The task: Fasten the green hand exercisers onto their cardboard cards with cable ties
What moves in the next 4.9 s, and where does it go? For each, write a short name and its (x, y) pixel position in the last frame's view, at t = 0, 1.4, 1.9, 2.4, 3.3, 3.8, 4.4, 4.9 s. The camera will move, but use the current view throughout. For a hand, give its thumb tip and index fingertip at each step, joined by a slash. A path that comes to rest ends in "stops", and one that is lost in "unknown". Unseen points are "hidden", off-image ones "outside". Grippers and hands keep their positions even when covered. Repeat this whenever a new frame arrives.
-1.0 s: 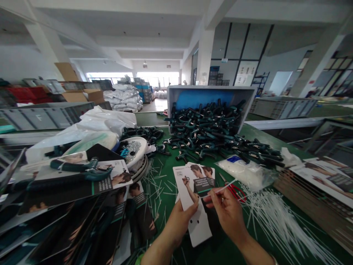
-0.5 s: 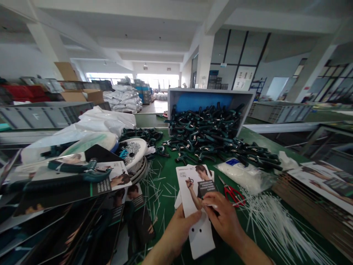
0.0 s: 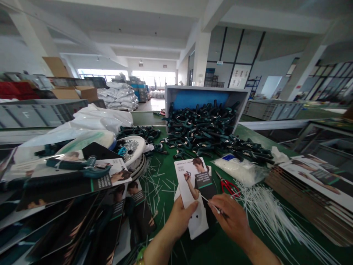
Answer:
printed cardboard card: (199, 196) (181, 197) (181, 198) (199, 197) (199, 196) (198, 188) stops
white cable tie: (208, 202) (190, 192) (181, 189) hidden hidden hidden hidden hidden
left hand: (198, 202)/(196, 192) (179, 197)/(185, 202) (181, 199)/(182, 203) (188, 202)/(192, 193) (195, 201)/(195, 194) (196, 188)/(193, 182) (191, 195)/(185, 187) (189, 195)/(184, 187)
right hand: (214, 206)/(209, 203) (195, 198)/(184, 194) (195, 196)/(186, 200) unknown

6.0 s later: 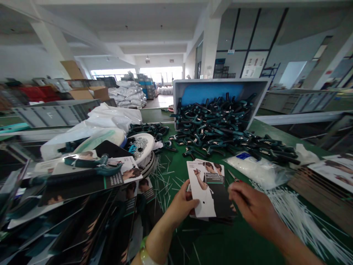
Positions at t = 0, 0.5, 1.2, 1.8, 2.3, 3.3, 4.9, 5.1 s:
printed cardboard card: (210, 190) (208, 190) (212, 192) (215, 195) (220, 196) (229, 187) (207, 188) (213, 192)
white cable tie: (229, 187) hidden hidden hidden hidden (234, 201) hidden hidden
left hand: (202, 202)/(193, 180) (200, 199)/(193, 181) (201, 193)/(206, 193) (214, 208)/(205, 189) (214, 211)/(218, 210) (235, 192)/(232, 200) (202, 202)/(195, 181) (204, 206)/(201, 184)
right hand: (230, 194)/(227, 194) (224, 201)/(220, 206) (230, 197)/(227, 201) (231, 202)/(228, 206) (242, 216)/(225, 210) (246, 203)/(234, 196) (197, 154)/(198, 151) (198, 155)/(199, 152)

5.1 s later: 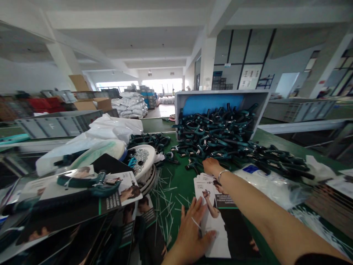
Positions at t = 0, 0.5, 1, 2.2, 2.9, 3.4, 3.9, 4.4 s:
printed cardboard card: (225, 219) (230, 230) stops
white cable tie: (196, 223) (196, 223) (196, 223) (225, 215) (226, 207) (232, 206) (224, 209) (230, 221)
green hand exerciser: hidden (214, 162) (221, 213) (227, 218) (227, 218) (227, 218) (227, 218) (224, 217)
left hand: (214, 234)/(208, 205) (216, 237)/(210, 207) (208, 228)/(200, 199) (218, 209)/(225, 210) (221, 216)/(229, 210) (225, 209)/(226, 209) (219, 216)/(220, 208) (221, 216)/(218, 211)
right hand: (202, 169)/(203, 164) (211, 156)/(210, 157) (240, 231)/(235, 218) (222, 215)/(227, 224) (221, 212)/(230, 220) (227, 214)/(224, 216) (227, 211)/(223, 214) (231, 227)/(228, 235)

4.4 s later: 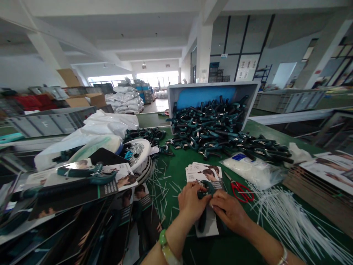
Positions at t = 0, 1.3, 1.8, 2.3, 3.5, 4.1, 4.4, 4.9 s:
white cable tie: hidden (200, 210) (201, 211) (203, 211) (206, 213) hidden hidden hidden
red-handled scissors: (240, 190) (240, 190) (240, 190) (240, 190) (240, 190) (238, 190) (244, 191) (236, 205)
left hand: (208, 196)/(205, 192) (196, 211)/(201, 209) (197, 213)/(201, 207) (203, 213)/(207, 214) (198, 204)/(196, 202) (199, 205)/(197, 199) (209, 206)/(210, 205) (207, 202)/(208, 206)
right hand: (214, 203)/(212, 210) (204, 210)/(200, 210) (206, 211)/(201, 213) (207, 211)/(206, 215) (211, 218)/(210, 225) (239, 193)/(238, 189) (246, 197)/(242, 188) (245, 209)/(231, 197)

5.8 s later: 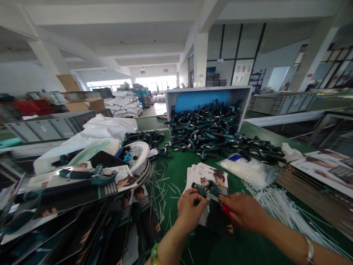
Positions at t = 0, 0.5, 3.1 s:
red-handled scissors: (224, 206) (225, 215) (238, 196)
left hand: (204, 200)/(205, 204) (193, 201)/(190, 197) unknown
right hand: (231, 208)/(220, 201) (229, 231)/(223, 216) (166, 184)/(167, 182)

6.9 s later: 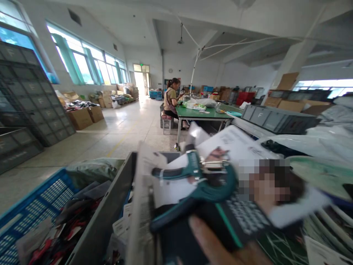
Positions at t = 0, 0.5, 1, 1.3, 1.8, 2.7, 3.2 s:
carded hand exerciser with white back: hidden (209, 161) (214, 160) (218, 167) (249, 164) (276, 181) (203, 181)
carded hand exerciser with white back: hidden (250, 190) (248, 189) (259, 204) (277, 194) (321, 228) hidden

